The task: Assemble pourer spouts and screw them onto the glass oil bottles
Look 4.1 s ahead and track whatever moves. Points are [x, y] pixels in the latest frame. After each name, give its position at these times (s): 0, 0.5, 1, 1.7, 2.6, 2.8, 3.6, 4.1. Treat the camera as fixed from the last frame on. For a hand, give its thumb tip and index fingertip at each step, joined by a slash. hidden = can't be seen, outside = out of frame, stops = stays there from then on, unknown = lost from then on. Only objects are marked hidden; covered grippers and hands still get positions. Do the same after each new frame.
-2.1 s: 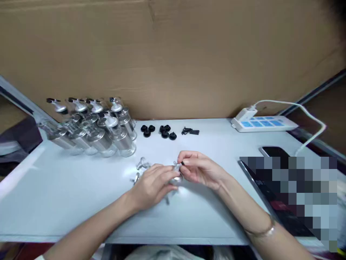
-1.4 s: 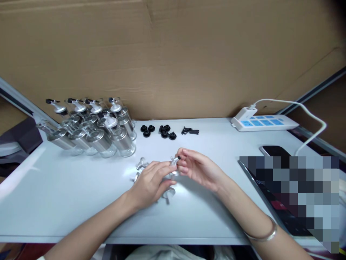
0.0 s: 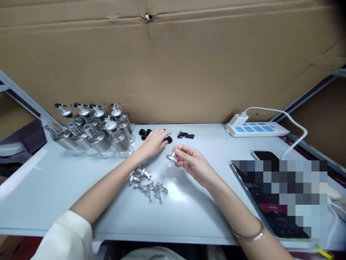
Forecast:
silver pourer spout: [172, 157] [175, 151] [177, 145] [170, 152] [170, 155] [170, 156] stops
black ribbed stopper: [169, 139] [169, 140] [160, 149] [159, 154] [161, 154] [162, 155] stops
left hand: [167, 141]/[171, 135] [169, 140]/[172, 141] [160, 154]/[159, 147] [158, 160]/[160, 153] [161, 159]/[163, 152] [161, 160]/[164, 155] stops
right hand: [174, 148]/[175, 155] [179, 143]/[182, 149] [181, 143]/[187, 144] [173, 151]/[175, 151] [171, 156]/[172, 155] [171, 156]/[172, 156] [169, 158]/[172, 159] [168, 158]/[171, 160]

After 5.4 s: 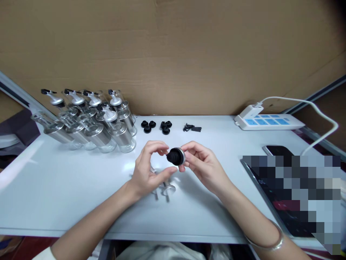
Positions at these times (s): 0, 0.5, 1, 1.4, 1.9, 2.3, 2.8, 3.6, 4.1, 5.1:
silver pourer spout: [182, 156] [183, 154] [178, 151] [177, 150] [175, 153] [174, 153] [174, 153] [175, 146] [173, 148] [176, 153]
left hand: [174, 167]/[168, 149] [172, 153]/[175, 148] [173, 156]/[171, 150] [173, 158]/[171, 151] [171, 162]/[170, 156] [170, 166]/[169, 158] [170, 165]/[169, 158] [172, 157]/[175, 146] [171, 158]/[177, 148] [172, 162]/[179, 154]
right hand: [184, 153]/[180, 154] [181, 148]/[178, 151] [178, 153]/[173, 153] [177, 158]/[173, 153] [177, 163]/[172, 156] [177, 166]/[173, 159] [175, 164]/[172, 158] [177, 160]/[176, 147] [176, 160]/[174, 151] [197, 142]/[195, 134]

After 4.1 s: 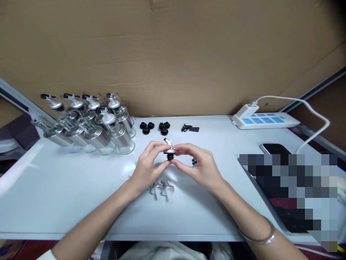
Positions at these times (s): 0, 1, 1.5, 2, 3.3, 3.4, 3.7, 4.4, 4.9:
silver pourer spout: [170, 149] [173, 153] [174, 154] [178, 159] [174, 152] stops
black ribbed stopper: [170, 157] [172, 161] [174, 161] [176, 167] [174, 160] stops
black spout lever cap: hidden [193, 136] [194, 143] [180, 144] [174, 141] stops
left hand: [169, 159]/[174, 148] [170, 162]/[177, 154] [174, 165]/[178, 154] [172, 168]/[173, 139] [173, 164]/[172, 137] [173, 164]/[173, 138] [174, 165]/[173, 139] stops
right hand: [173, 160]/[172, 152] [194, 142]/[193, 134] [199, 144]/[195, 144] [184, 143]/[181, 144] [179, 150]/[174, 141] [180, 148]/[174, 141] [179, 150]/[176, 141] [174, 160]/[174, 142] [174, 159]/[174, 146]

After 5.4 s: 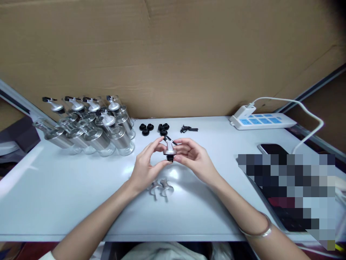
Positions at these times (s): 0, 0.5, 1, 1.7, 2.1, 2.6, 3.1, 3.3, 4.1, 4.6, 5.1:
silver pourer spout: [170, 149] [171, 152] [181, 141] [184, 141] [192, 136] [197, 136] [202, 137] [205, 137] [186, 134] [184, 138] [183, 142]
black ribbed stopper: [170, 157] [171, 160] [179, 148] [182, 147] [190, 145] [193, 145] [198, 144] [200, 145] [182, 142] [183, 146] hidden
black spout lever cap: [169, 139] [171, 143] [186, 133] [188, 132] [196, 127] [202, 127] [209, 125] [217, 124] [192, 121] [192, 128] [186, 134]
glass oil bottle with steel sleeve: [99, 139] [99, 139] [99, 139] [95, 143] [84, 152] [171, 154] [174, 155] [177, 155] [178, 160] stops
left hand: [169, 160]/[165, 137] [170, 161]/[169, 140] [102, 140]/[79, 123] [80, 121]/[79, 120] [42, 123]/[57, 120] [181, 137]/[179, 129] [184, 142]/[181, 136] [189, 144]/[184, 137] [193, 148]/[192, 132] [183, 140]/[194, 135] [179, 133]/[193, 137]
right hand: [173, 158]/[174, 146] [172, 159]/[174, 155] [180, 145]/[183, 144] [183, 143]/[186, 141] [193, 139]/[195, 139] [196, 140]/[199, 140] [203, 144]/[199, 136] [211, 145]/[200, 133] [191, 138]/[180, 129] [189, 143]/[180, 134] [186, 147]/[177, 137]

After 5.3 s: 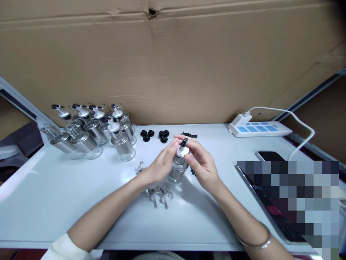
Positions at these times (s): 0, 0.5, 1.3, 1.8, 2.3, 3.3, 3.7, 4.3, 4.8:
silver pourer spout: [183, 151] [182, 151] [184, 152] [177, 142] [6, 77] [81, 120] [90, 125] [89, 127] [88, 128]
black spout lever cap: [184, 142] [182, 142] [185, 144] [176, 135] hidden [74, 113] [85, 119] stops
glass oil bottle with steel sleeve: [178, 168] [176, 171] [179, 171] [178, 162] [80, 131] [97, 143] [101, 145] [99, 148] [99, 148]
left hand: [177, 140]/[190, 148] [178, 141]/[182, 156] [177, 141]/[188, 155] [179, 148]/[182, 142] unknown
right hand: [186, 155]/[177, 144] [174, 161]/[177, 143] [176, 163]/[182, 141] [177, 168]/[189, 138] [171, 170]/[169, 149] [173, 165]/[172, 145] [173, 166]/[171, 146] [171, 166]/[167, 150] [174, 162]/[168, 153]

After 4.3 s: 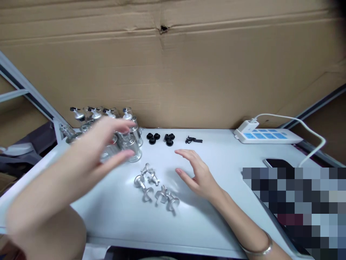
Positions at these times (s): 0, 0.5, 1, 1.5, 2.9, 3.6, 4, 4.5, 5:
silver pourer spout: [146, 169] [151, 166] [164, 159] [175, 165] [178, 175] [179, 175] [179, 175] [179, 176] [176, 170]
small black plug: hidden hidden hidden hidden hidden hidden hidden [194, 164] [186, 156]
left hand: [128, 153]/[129, 130] [141, 170]/[152, 173] [168, 160]/[167, 161] [181, 156]/[175, 161] [178, 171]/[176, 176] [179, 172]/[177, 177] [179, 171]/[176, 177] [179, 171]/[177, 176] [176, 167]/[176, 171]
right hand: [178, 168]/[174, 153] [180, 165]/[175, 156] [180, 165]/[175, 157] [179, 166]/[177, 164] [200, 155]/[197, 157] [197, 169]/[202, 173] [200, 169]/[202, 174] [198, 164]/[198, 169] [189, 158]/[187, 161]

